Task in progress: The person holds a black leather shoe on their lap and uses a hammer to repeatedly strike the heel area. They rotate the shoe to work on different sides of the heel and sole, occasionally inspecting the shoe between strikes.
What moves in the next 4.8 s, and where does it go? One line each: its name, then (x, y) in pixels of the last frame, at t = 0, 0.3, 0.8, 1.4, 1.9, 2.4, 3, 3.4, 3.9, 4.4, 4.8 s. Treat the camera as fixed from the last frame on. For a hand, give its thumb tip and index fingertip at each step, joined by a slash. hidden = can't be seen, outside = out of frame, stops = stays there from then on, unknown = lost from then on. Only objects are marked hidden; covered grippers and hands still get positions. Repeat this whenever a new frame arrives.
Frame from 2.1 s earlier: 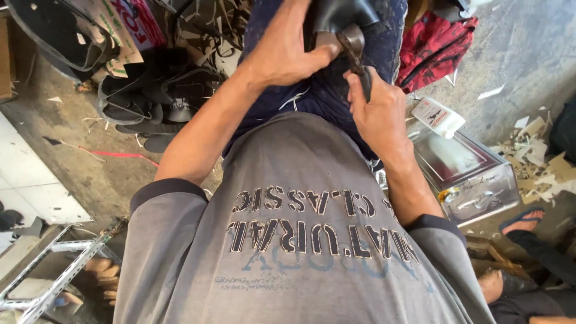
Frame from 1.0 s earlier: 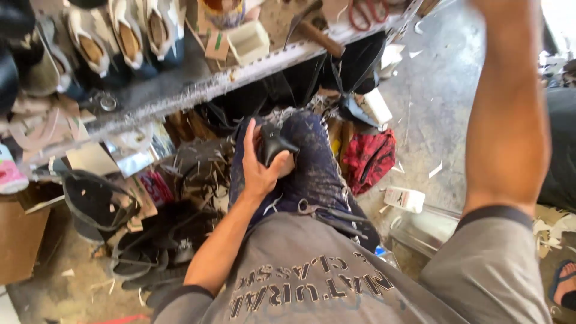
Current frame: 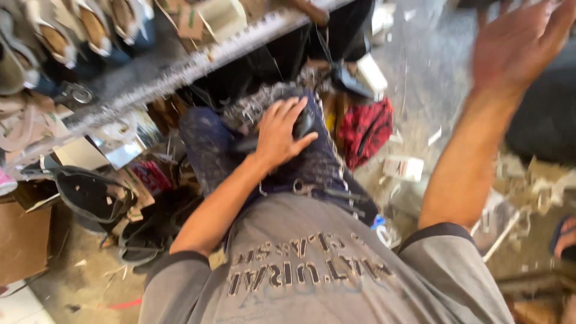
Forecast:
black leather shoe on a wooden last, loose edges: (284, 131) (274, 138) (277, 130) (276, 130) (275, 132) (272, 124) (273, 126) (273, 126) (269, 120) (270, 121) (274, 126)
black leather shoe on a wooden last, folded-in edges: hidden (369, 163) (364, 153) (362, 156) (372, 150) (385, 130) (368, 150) (366, 146) (388, 130) (392, 129) (373, 145)
left hand: (314, 135)/(303, 100) (316, 149)/(306, 109) (318, 141)/(306, 103) (316, 153)/(305, 101) (321, 149)/(305, 108) (299, 121)/(302, 119) (321, 143)/(300, 108) (322, 145)/(300, 107) (295, 116)/(299, 119) (293, 118)/(300, 121) (311, 133)/(300, 115)

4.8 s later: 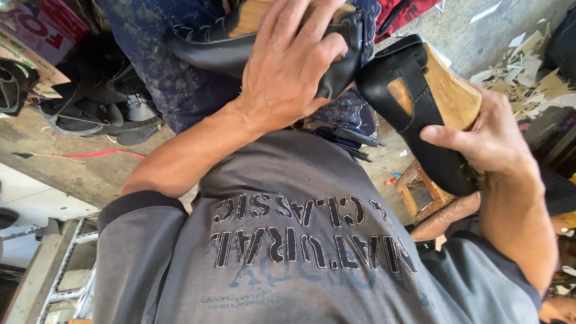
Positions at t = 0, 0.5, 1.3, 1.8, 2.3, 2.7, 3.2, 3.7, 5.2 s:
black leather shoe on a wooden last, loose edges: (273, 43) (275, 41) (273, 50) (276, 49) (286, 49) (264, 163) (268, 153) (270, 143) (257, 68)
black leather shoe on a wooden last, folded-in edges: (423, 112) (421, 113) (470, 97) (476, 94) (480, 74) (540, 82) (398, 73) (381, 90) hidden
left hand: (337, 67)/(332, 48) (359, 70)/(335, 45) (318, 64)/(329, 70) (320, 65)/(327, 73) (362, 90)/(330, 67) (300, 193)/(232, 152) (301, 195)/(289, 180) (302, 180)/(256, 173) outside
right hand: (425, 134)/(439, 115) (422, 132)/(442, 122) (454, 123)/(462, 65) (456, 120)/(463, 58) (475, 89)/(483, 47) (514, 131)/(504, 110) (422, 132)/(378, 106) (380, 156)/(369, 103) outside

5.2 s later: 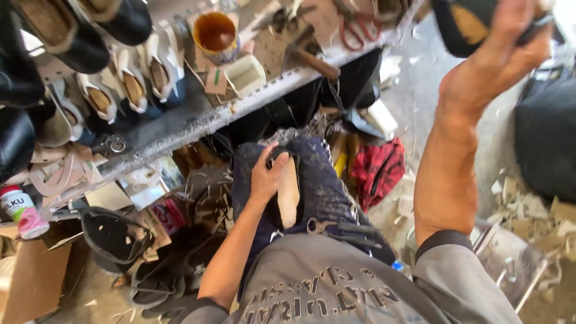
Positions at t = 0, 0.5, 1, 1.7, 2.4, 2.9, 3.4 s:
black leather shoe on a wooden last, loose edges: (286, 187) (288, 182) (289, 180) (291, 175) (293, 181) (284, 167) (288, 175)
metal lasting pincers with dark handles: (333, 231) (333, 231) (333, 231) (358, 213) (311, 155) (322, 203) (309, 201)
left hand: (287, 151)/(277, 140) (285, 161)/(276, 141) (282, 155)/(279, 151) (281, 145)/(280, 146) (280, 174)/(271, 155) (298, 181)/(272, 151) (292, 190)/(275, 160)

